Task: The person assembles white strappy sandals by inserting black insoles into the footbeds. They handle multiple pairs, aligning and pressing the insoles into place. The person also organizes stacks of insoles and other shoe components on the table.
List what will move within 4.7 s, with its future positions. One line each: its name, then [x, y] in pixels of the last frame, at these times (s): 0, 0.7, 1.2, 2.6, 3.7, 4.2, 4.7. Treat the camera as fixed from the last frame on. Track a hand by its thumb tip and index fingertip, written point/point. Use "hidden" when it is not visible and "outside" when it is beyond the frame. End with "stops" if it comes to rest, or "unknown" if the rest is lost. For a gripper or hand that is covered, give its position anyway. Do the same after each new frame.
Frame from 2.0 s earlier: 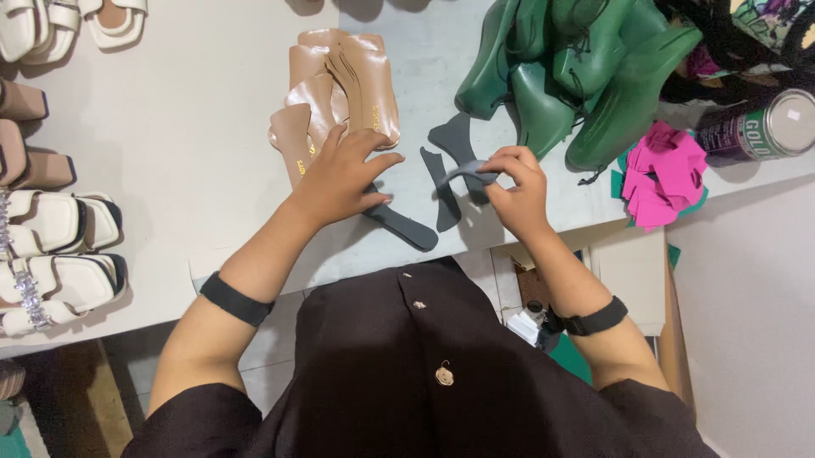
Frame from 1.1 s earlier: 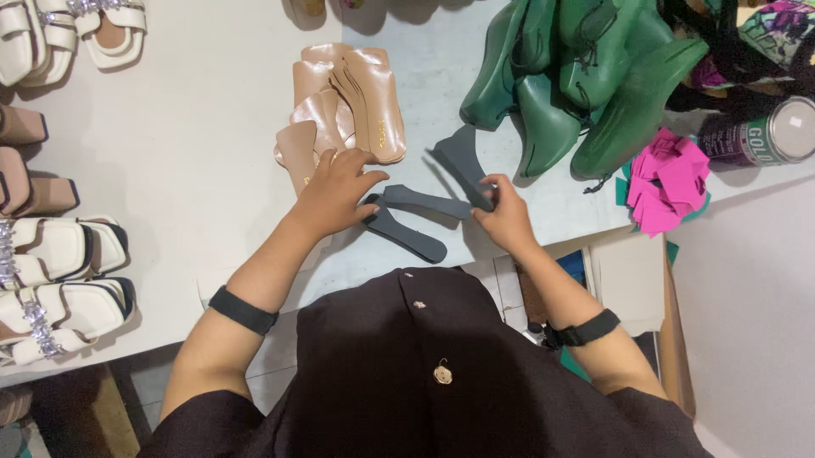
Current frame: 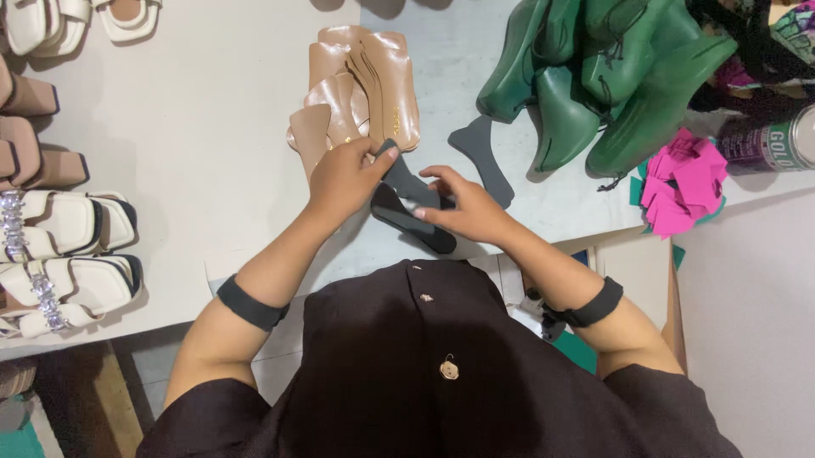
black insole: [410, 182] [408, 214] [409, 214] hidden hidden hidden hidden
black insole: [484, 159] [484, 159] [484, 159] [424, 203] [412, 214] hidden hidden
black insole: hidden hidden hidden [490, 156] [490, 156] [488, 157] [454, 174]
left hand: [396, 153]/[381, 163] [382, 201]/[374, 191] [384, 197]/[375, 177] [401, 223]/[404, 169] [388, 232]/[400, 195] [388, 220]/[392, 176] [402, 214]/[410, 157]
right hand: [420, 212]/[425, 168] [433, 244]/[434, 222] [429, 247]/[432, 223] [444, 224]/[453, 206] [427, 246]/[432, 219] [491, 190]/[507, 174] [469, 200]/[481, 188]

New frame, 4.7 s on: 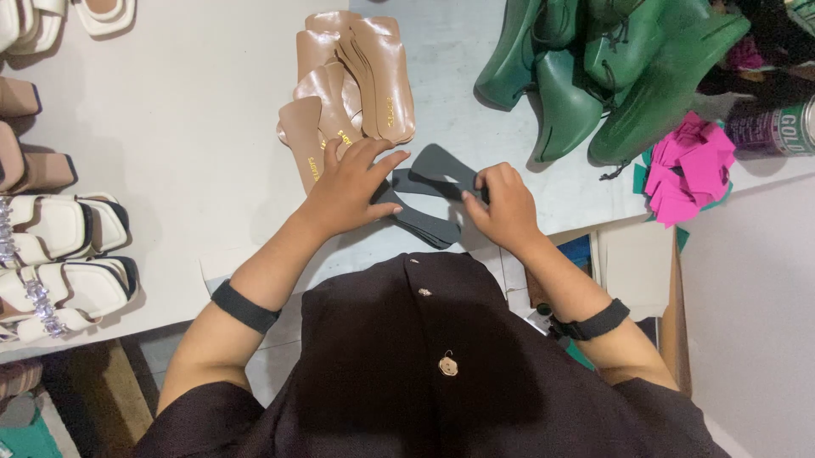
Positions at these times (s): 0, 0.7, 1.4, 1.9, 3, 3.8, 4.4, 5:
stack of black insoles: [418, 221] [412, 213] [406, 222] [406, 224] [410, 210] [404, 209] [460, 96] [446, 43]
black insole: [452, 172] [412, 210] hidden hidden hidden hidden hidden hidden
left hand: [399, 213]/[406, 155] [404, 232]/[402, 192] [384, 237]/[403, 193] [383, 220]/[391, 203] [397, 229]/[398, 192] [385, 209]/[385, 163] [391, 184]/[375, 125] [398, 176]/[381, 130]
right hand: [468, 196]/[480, 184] [432, 235]/[431, 213] [414, 252]/[425, 221] [424, 250]/[431, 226] [427, 227]/[434, 203] [422, 228]/[435, 211] [465, 132]/[491, 128] [439, 77]/[463, 79]

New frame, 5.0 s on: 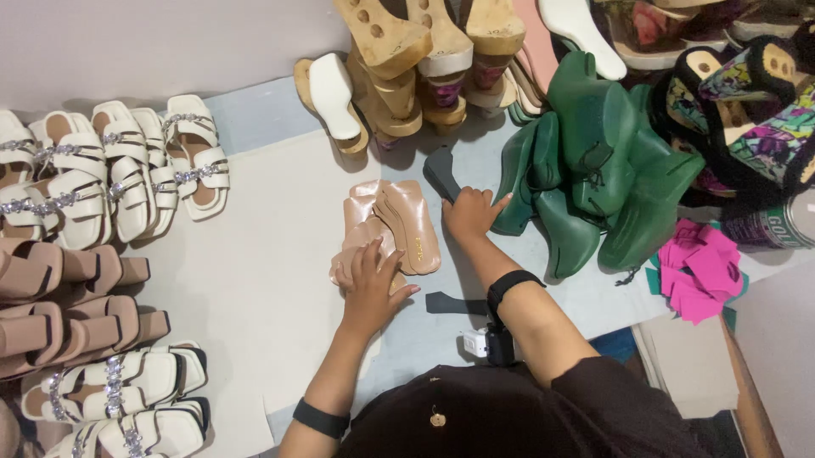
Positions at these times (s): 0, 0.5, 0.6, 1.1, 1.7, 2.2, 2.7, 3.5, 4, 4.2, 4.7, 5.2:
narrow black insole piece: [457, 304] [457, 304] [457, 304] [457, 304] [457, 304] [457, 304] [457, 304] [457, 304] [457, 304] [457, 304] [457, 304] [463, 326]
black insole: hidden hidden hidden [440, 194] [423, 218] [442, 191] [442, 176] hidden hidden hidden hidden hidden
stack of tan insoles: [411, 226] [410, 228] [412, 232] [407, 224] [404, 234] [406, 230] [406, 230] [406, 230] [406, 230] [403, 228] [408, 229] [475, 254]
left hand: [419, 291]/[401, 256] [394, 275]/[382, 255] [396, 269]/[389, 260] [385, 246]/[373, 221] [374, 254]/[388, 211] [381, 252]/[401, 226] [380, 255]/[402, 224] [380, 254]/[401, 223] [378, 252]/[397, 227] [378, 255]/[375, 222] [381, 267]/[372, 235] [441, 321]/[438, 296]
right hand: [444, 204]/[464, 202] [412, 250]/[431, 214] [409, 249]/[435, 224] [410, 239]/[430, 211] [416, 248]/[418, 221] [441, 212]/[447, 207] [455, 194]/[460, 189] [447, 212]/[463, 198] [423, 221]/[430, 199] [413, 253]/[431, 231] [428, 238]/[435, 224] [496, 267]/[500, 244]

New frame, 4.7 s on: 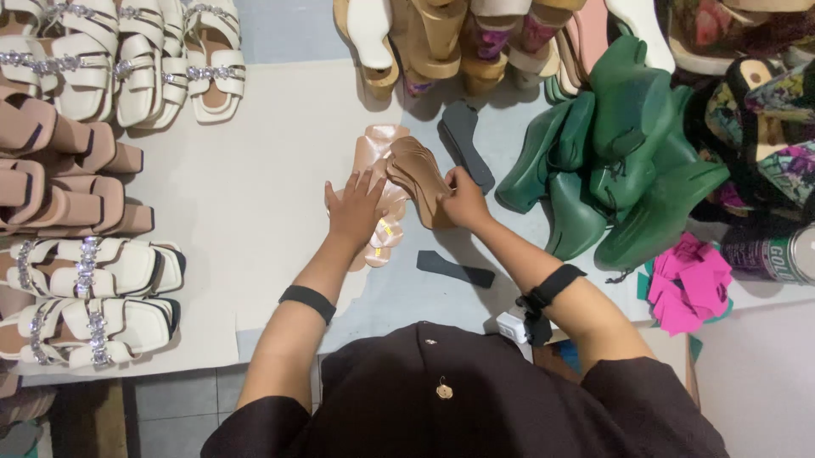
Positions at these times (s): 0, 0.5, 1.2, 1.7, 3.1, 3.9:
narrow black insole piece: [455, 268] [452, 271] [436, 265] [446, 218] [616, 272] [725, 264]
stack of tan insoles: [420, 182] [481, 223] [460, 244] [472, 260] [482, 237] hidden
left hand: [385, 213]/[383, 178] [434, 279]/[436, 253] [424, 276]/[421, 265] [421, 215]/[429, 188] [507, 296]/[518, 279] [737, 337]/[748, 319]
right hand: [439, 195]/[449, 183] [499, 240]/[509, 217] [457, 265]/[458, 236] [471, 233]/[467, 215] [633, 298]/[638, 293] [732, 274]/[727, 273]

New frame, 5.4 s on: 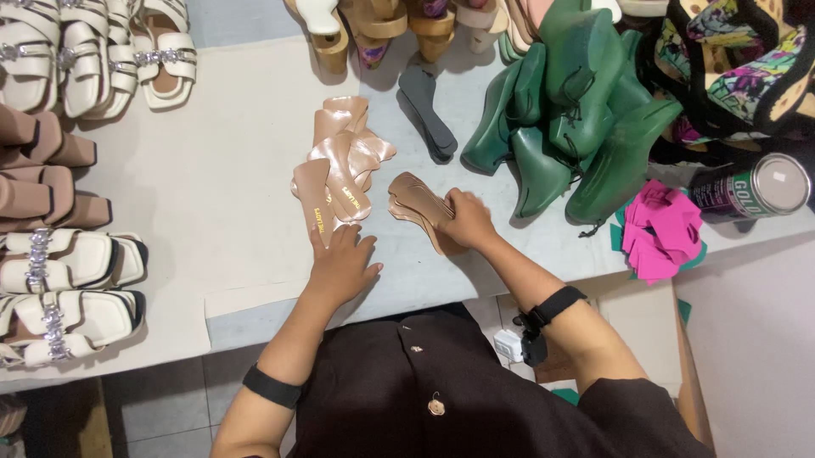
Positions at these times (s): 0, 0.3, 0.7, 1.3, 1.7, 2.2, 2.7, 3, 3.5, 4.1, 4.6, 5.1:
stack of tan insoles: [425, 211] [427, 210] [397, 219] [384, 236] [400, 227] [407, 223] [412, 236] [416, 234] [426, 239] [432, 238] [431, 231] [430, 224]
left hand: [379, 268]/[372, 240] [380, 242]/[364, 218] [397, 217]/[407, 208] [367, 218]/[392, 211] [390, 258]/[405, 229] [385, 240]/[391, 226] [394, 254]/[405, 240] [387, 250]/[398, 237] [406, 214]/[400, 199] [398, 241]/[384, 215] [397, 216]/[408, 198] [408, 207]/[406, 208]
right hand: [437, 225]/[449, 203] [435, 226]/[439, 202] [415, 229]/[409, 205] [394, 224]/[402, 201] [439, 239]/[439, 231] [424, 249]/[433, 238] [440, 247]/[436, 239] [447, 246]/[441, 243] [463, 203]/[445, 189] [443, 219]/[441, 182] [438, 212]/[437, 201] [430, 200]/[426, 190]

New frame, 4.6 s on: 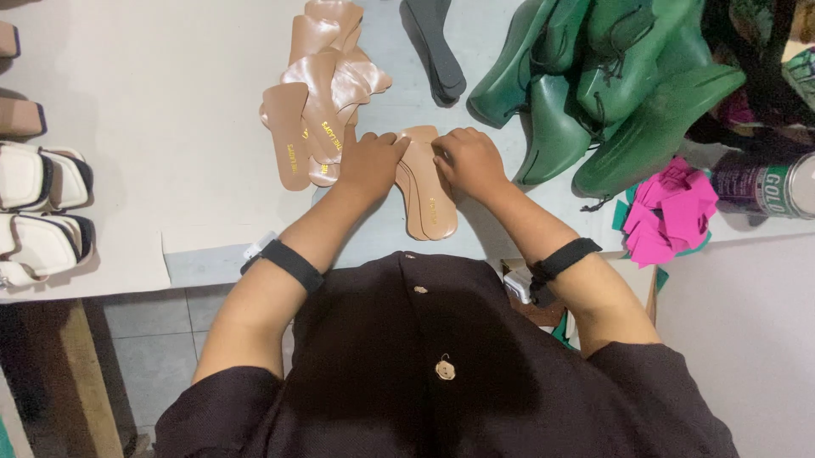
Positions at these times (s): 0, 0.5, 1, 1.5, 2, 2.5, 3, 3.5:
stack of tan insoles: [425, 182] [426, 174] [423, 174] [425, 170] [425, 169] [426, 171] [425, 164] [411, 160]
single tan insole: hidden [432, 182] [433, 187] [444, 196] [465, 209] [498, 215] [470, 192] [431, 174]
left hand: [388, 158]/[404, 139] [403, 150]/[400, 151] [401, 157]/[404, 142] [399, 149]/[396, 148] [398, 148]/[394, 139] [395, 144]/[392, 141] [412, 148]/[407, 146] [397, 136]/[401, 135]
right hand: [437, 161]/[438, 147] [430, 146]/[426, 134] [422, 153]/[423, 146] [465, 178]/[464, 170] [496, 206]/[487, 200] [545, 214]/[538, 215] [482, 173]/[463, 150] [421, 136]/[418, 128]

